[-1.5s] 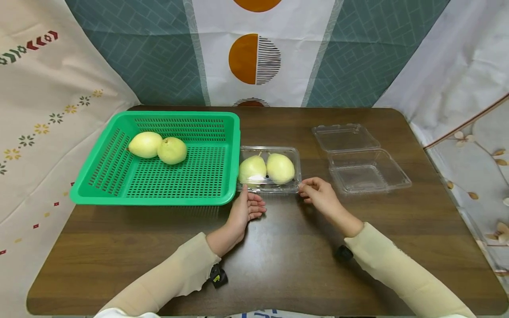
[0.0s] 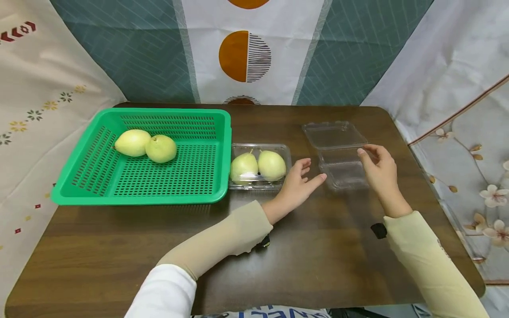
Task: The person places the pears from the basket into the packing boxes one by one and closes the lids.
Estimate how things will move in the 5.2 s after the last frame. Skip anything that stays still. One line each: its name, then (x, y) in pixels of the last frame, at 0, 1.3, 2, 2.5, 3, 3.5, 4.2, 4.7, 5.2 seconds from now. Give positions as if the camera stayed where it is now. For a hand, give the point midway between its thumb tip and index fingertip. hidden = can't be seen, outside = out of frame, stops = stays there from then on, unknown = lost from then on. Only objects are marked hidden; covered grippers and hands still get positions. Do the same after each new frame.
clear plastic clamshell box: (344, 156) (342, 156) (332, 157) stops
left hand: (315, 166) (318, 162) (305, 161) (303, 163) (301, 162) (304, 161) (313, 163) (303, 164) (282, 155)
right hand: (361, 146) (388, 154) (373, 159) (357, 173) (355, 176) stops

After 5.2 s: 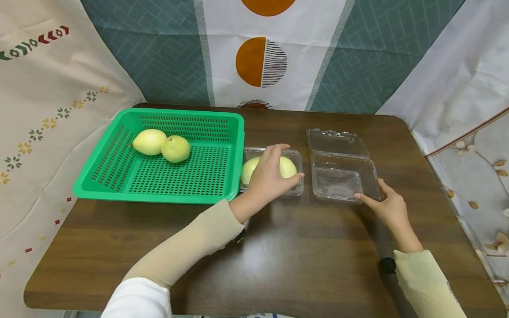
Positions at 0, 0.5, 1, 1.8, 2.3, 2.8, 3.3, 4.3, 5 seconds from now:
left hand: (294, 161) (276, 154) (256, 145) (223, 134) (201, 129) (184, 128) (173, 131) (172, 139) (174, 142)

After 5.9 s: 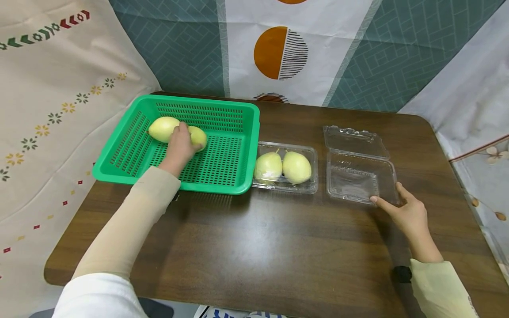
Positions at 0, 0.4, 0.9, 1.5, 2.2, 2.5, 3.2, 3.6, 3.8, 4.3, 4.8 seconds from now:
yellow-green pear: (193, 140) (196, 141) (199, 143) (200, 145) (201, 146) (201, 147) (200, 146) (201, 139) (201, 137) (201, 134) (203, 130)
left hand: (192, 136) (196, 139) (199, 141) (200, 142) (200, 144) (200, 144) (198, 141) (198, 134) (198, 131) (198, 128) (199, 123)

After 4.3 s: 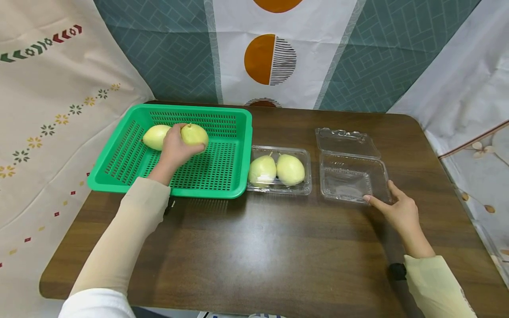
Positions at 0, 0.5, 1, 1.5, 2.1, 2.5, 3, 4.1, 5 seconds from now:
yellow-green pear: (193, 139) (194, 134) (202, 130) (218, 127) (242, 128) (258, 131) (280, 135) (317, 151) (336, 167)
left hand: (191, 134) (192, 129) (200, 125) (216, 124) (241, 125) (257, 127) (280, 131) (316, 148) (335, 162)

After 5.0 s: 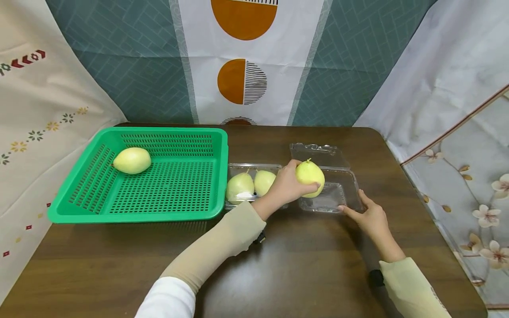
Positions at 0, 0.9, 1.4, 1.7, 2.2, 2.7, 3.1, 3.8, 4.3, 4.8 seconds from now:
yellow-green pear: (309, 178) (318, 186) (324, 190) (327, 191) (327, 193) (325, 192) (325, 186) stops
left hand: (308, 174) (318, 182) (324, 186) (326, 187) (328, 191) (327, 189) (324, 180) (322, 176) (325, 174) (324, 171)

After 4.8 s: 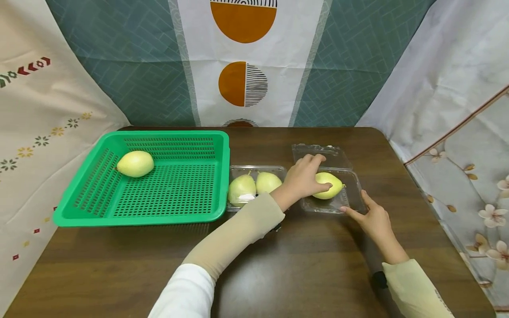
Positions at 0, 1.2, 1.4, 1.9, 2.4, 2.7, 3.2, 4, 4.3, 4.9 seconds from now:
left hand: (326, 173) (308, 151) (304, 148) (285, 134) (263, 125) (250, 122) (233, 121) (213, 118) (201, 120) (183, 128)

